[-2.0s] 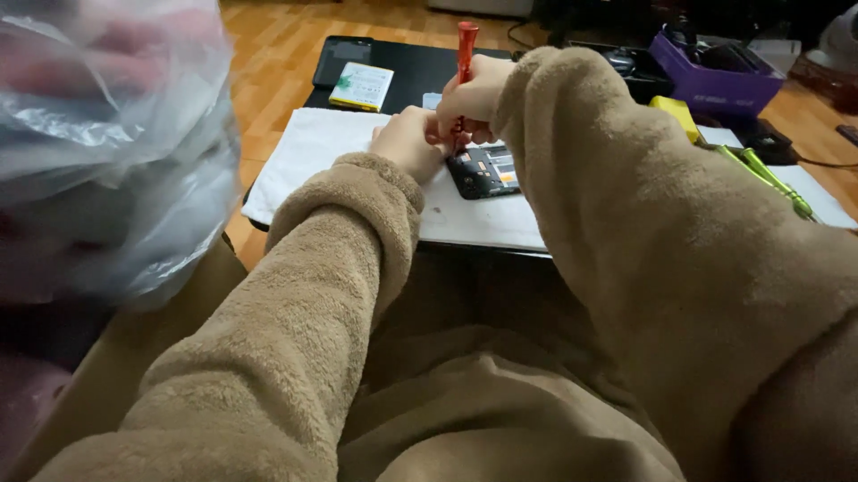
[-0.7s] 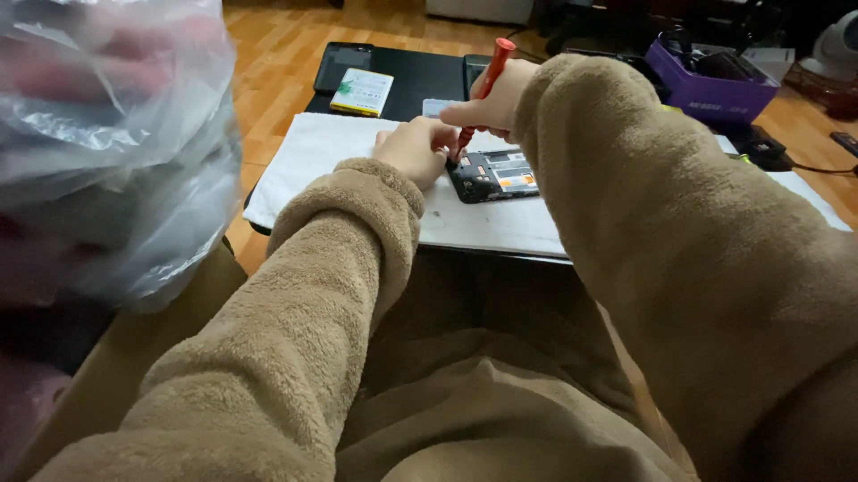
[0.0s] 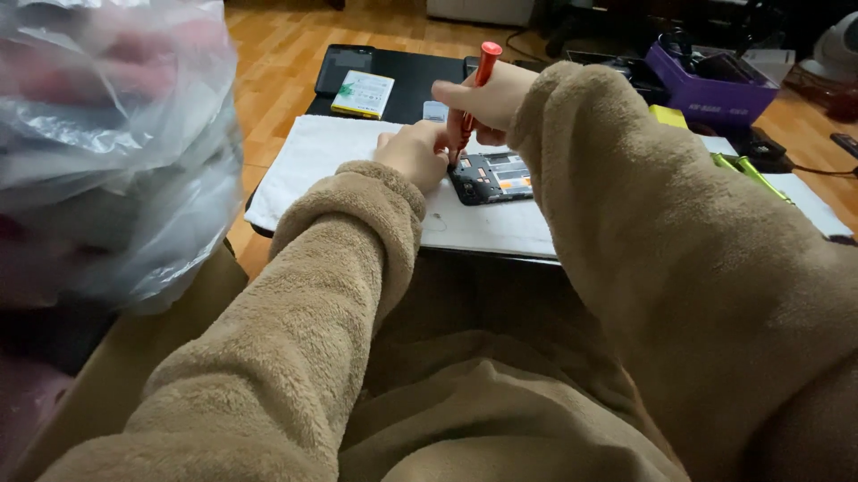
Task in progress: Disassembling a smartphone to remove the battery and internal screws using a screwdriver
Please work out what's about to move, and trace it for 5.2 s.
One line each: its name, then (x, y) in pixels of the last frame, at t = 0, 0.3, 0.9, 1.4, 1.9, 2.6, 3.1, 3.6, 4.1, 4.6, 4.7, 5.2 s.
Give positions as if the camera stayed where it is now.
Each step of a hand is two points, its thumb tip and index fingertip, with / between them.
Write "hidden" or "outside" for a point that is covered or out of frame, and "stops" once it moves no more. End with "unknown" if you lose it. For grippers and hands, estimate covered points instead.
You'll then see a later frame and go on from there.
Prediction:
red screwdriver: (473, 96) (478, 100) (475, 102) (479, 102) (478, 103) (560, 139) stops
left hand: (431, 152)/(461, 162) (431, 156)/(453, 168) (432, 152)/(456, 167) (431, 152)/(455, 167) (435, 154)/(456, 163) (454, 168)/(458, 163) (447, 160)/(452, 164) (447, 157)/(454, 161) (449, 160)/(451, 160) (447, 156)/(439, 156) (448, 161)/(444, 159) (456, 162)/(452, 160)
right hand: (441, 104)/(457, 148) (451, 123)/(485, 135) (459, 142)/(462, 136) (486, 131)/(476, 143) (500, 118)/(486, 136) (540, 154)/(531, 152) stops

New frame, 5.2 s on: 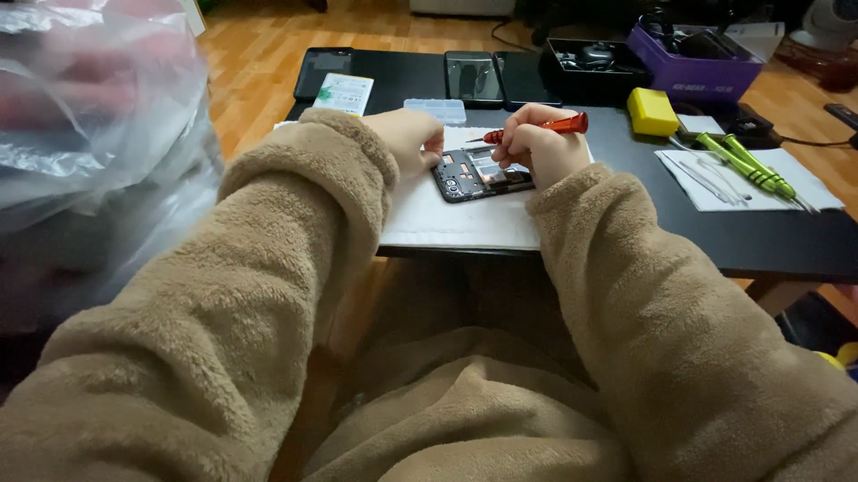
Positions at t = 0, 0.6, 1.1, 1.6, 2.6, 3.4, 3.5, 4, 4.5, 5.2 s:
red screwdriver: (531, 131) (529, 131) (531, 130) (532, 130) (531, 131) (531, 125) (528, 120) (533, 116) (511, 123) (529, 117)
left hand: (435, 160)/(431, 158) (431, 159)/(420, 160) (442, 148)/(438, 151) (455, 142)/(442, 150) (413, 111)/(409, 115) (409, 105)/(413, 115) (419, 104)/(422, 107) (446, 156)/(453, 148) (445, 148)/(454, 152) (429, 150)/(455, 148)
right hand: (516, 146)/(502, 144) (514, 145)/(501, 143) (513, 146)/(501, 146) (514, 145)/(501, 145) (514, 145)/(500, 146) (516, 136)/(505, 134) (517, 132)/(509, 125) (535, 91)/(521, 110) (514, 93)/(487, 131) (515, 90)/(514, 131)

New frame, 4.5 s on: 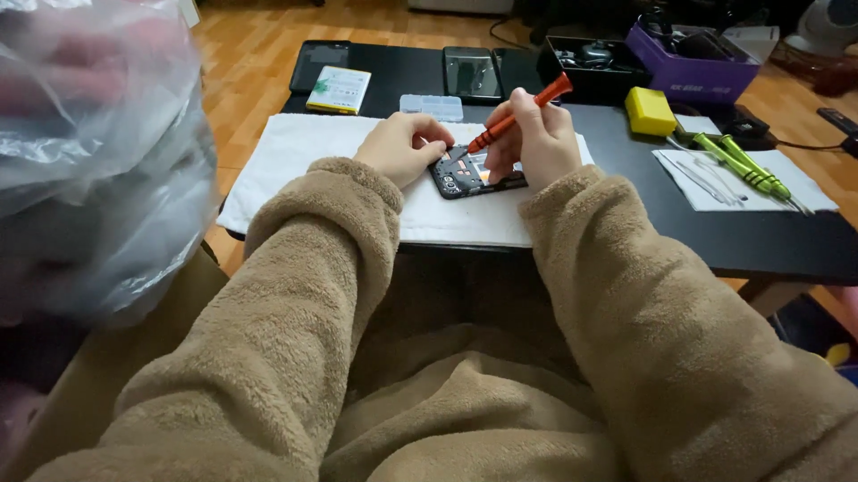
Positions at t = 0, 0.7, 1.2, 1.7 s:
red screwdriver: (512, 119) (530, 113) (530, 113) (519, 113)
left hand: (444, 144)/(453, 148) (428, 145)/(454, 144) (430, 148)/(454, 143) (405, 148)/(447, 139)
right hand: (516, 89)/(488, 126) (517, 85)/(515, 127) (517, 86)/(514, 123) (480, 111)/(492, 121)

